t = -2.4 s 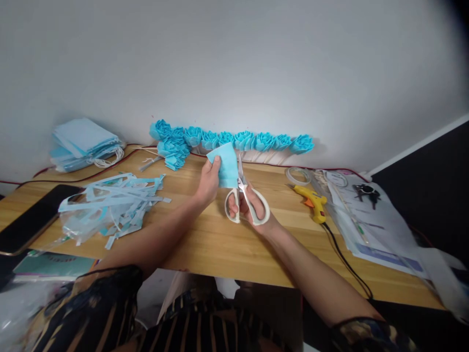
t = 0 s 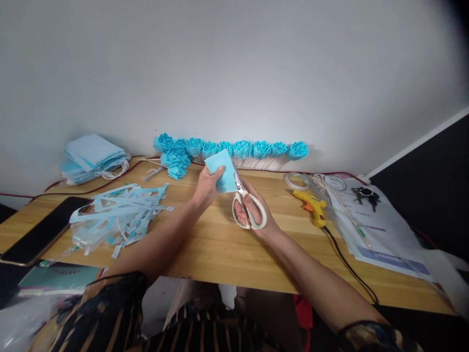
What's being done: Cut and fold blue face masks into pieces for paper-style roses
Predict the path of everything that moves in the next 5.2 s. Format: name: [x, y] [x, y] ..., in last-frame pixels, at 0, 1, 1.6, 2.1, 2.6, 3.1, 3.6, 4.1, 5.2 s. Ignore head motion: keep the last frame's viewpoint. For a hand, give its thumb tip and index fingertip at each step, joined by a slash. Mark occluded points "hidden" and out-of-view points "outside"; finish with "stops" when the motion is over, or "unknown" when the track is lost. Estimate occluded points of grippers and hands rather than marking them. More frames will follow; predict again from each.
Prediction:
white-handled scissors: [244, 198] [241, 200] [243, 198] [246, 196] [246, 197] [245, 194] [250, 194] stops
blue face mask piece: [223, 170] [220, 165] [225, 176] [228, 176] [227, 176] [225, 176] [230, 180] stops
left hand: [225, 166]/[221, 162] [217, 158]/[220, 162] [221, 165]/[222, 170] [225, 166]/[225, 172] [224, 165]/[224, 170] [224, 165]/[224, 168] [229, 169]/[229, 170] stops
right hand: [244, 194]/[235, 176] [237, 197]/[237, 178] [244, 194]/[234, 178] [246, 194]/[239, 176] [243, 195]/[241, 176] [248, 191]/[237, 176] [253, 189]/[241, 172] [251, 189]/[243, 173] [255, 189]/[241, 173]

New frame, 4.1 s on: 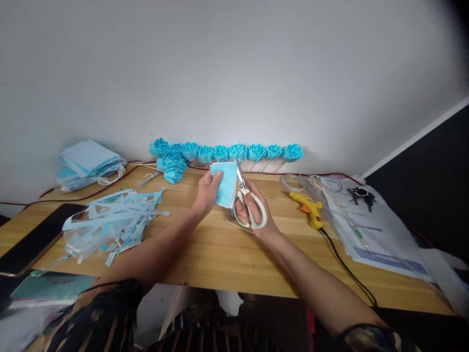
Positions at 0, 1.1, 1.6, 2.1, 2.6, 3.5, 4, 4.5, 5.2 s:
white-handled scissors: [245, 197] [247, 195] [249, 194] [262, 184] [285, 211] stops
blue face mask piece: [225, 183] [226, 184] [227, 185] [224, 184] [235, 191] [245, 180] [237, 179] stops
left hand: [223, 172]/[223, 174] [225, 172]/[225, 172] [228, 173]/[227, 174] [225, 172]/[223, 172] [234, 180]/[233, 182] [232, 178]/[227, 182] [229, 175]/[226, 176] [227, 172]/[225, 172] [232, 173]/[227, 176]
right hand: [246, 193]/[238, 177] [249, 192]/[237, 177] [250, 190]/[240, 177] [255, 180]/[254, 168] [262, 183]/[256, 171] [262, 173]/[261, 176] unknown

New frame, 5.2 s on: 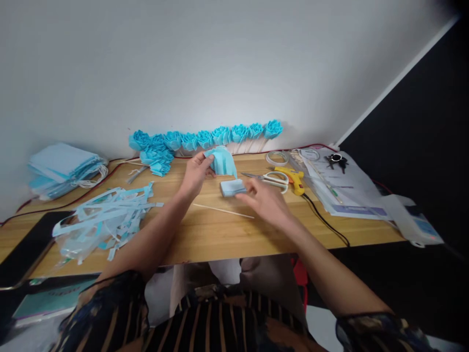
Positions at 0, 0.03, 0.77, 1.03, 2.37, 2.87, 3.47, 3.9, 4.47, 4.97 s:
blue face mask piece: [221, 160] [222, 161] [232, 165] [233, 168] [239, 163] [241, 162] [239, 166] [234, 170] [234, 172] [242, 163]
thin wooden skewer: [224, 210] [224, 210] [224, 210] [224, 210] [224, 210] [237, 209] [243, 208] stops
left hand: [217, 153]/[214, 158] [219, 154]/[215, 159] [221, 159]/[216, 162] [223, 163]/[218, 166] [318, 315]/[318, 308] [233, 209]/[233, 212] [205, 155]/[225, 162] [224, 168]/[223, 172] [222, 169]/[221, 178] [191, 157]/[185, 155]
right hand: [236, 197]/[241, 187] [236, 191]/[243, 174] [239, 157]/[241, 160] [244, 161]/[253, 168] [251, 158]/[252, 163] [252, 156]/[249, 156] [250, 158]/[249, 160] [245, 162]/[244, 165] [248, 160]/[249, 168] [253, 156]/[251, 157]

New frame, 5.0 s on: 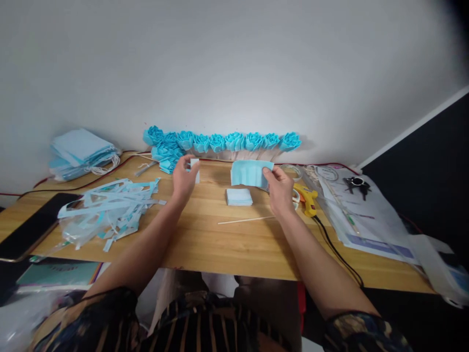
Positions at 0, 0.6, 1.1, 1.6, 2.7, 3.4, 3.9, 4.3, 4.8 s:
blue face mask piece: [251, 174] [225, 179] [230, 183] [234, 186] [235, 185] [236, 186] [236, 186] [233, 194] [235, 186]
small blue mask square: [194, 170] [177, 183] stops
left hand: [200, 160]/[194, 157] [223, 172]/[231, 175] [227, 180]/[231, 181] [232, 183]/[237, 184] [236, 185]/[235, 188] [233, 180]/[230, 186] [230, 178]/[230, 182] [232, 189]/[234, 188] [230, 182]/[228, 185]
right hand: [265, 169]/[262, 169] [236, 192]/[226, 191] [236, 190]/[231, 188] [241, 185]/[239, 181] [248, 177]/[239, 177] [241, 182]/[240, 186] [243, 182]/[240, 185] [236, 189]/[236, 193] [232, 191]/[234, 178]

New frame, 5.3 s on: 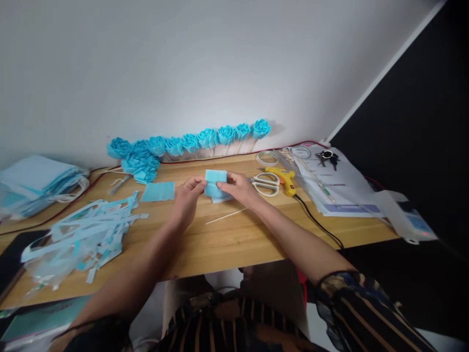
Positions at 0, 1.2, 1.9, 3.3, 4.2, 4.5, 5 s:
right hand: [215, 185]/[213, 181] [221, 181]/[219, 170] [215, 188]/[216, 183] [214, 185]/[215, 183] [222, 175]/[220, 176] [222, 176]/[221, 177] [215, 187]/[214, 164]

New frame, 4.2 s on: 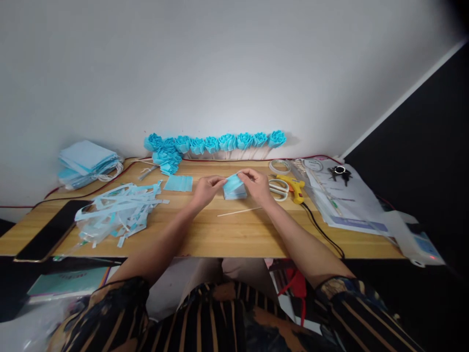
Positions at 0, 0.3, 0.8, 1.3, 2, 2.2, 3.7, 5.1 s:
white-handled scissors: [276, 189] [276, 189] [276, 189] [276, 189] [276, 189] [276, 189] [253, 188] [235, 189]
blue face mask piece: [233, 183] [233, 182] [230, 178] [228, 177] [233, 180] [232, 181] [202, 162] [213, 168]
left hand: [229, 180]/[228, 184] [228, 179]/[228, 181] [227, 177]/[226, 179] [225, 176]/[222, 178] [231, 180]/[229, 181] [231, 180]/[228, 184] [200, 167]/[200, 164] [212, 168]/[211, 168]
right hand: [239, 174]/[237, 176] [239, 175]/[237, 176] [232, 184]/[232, 165] [236, 182]/[232, 168] [234, 181]/[230, 177] [234, 181]/[229, 178] [265, 185]/[238, 187] [239, 186]/[225, 188]

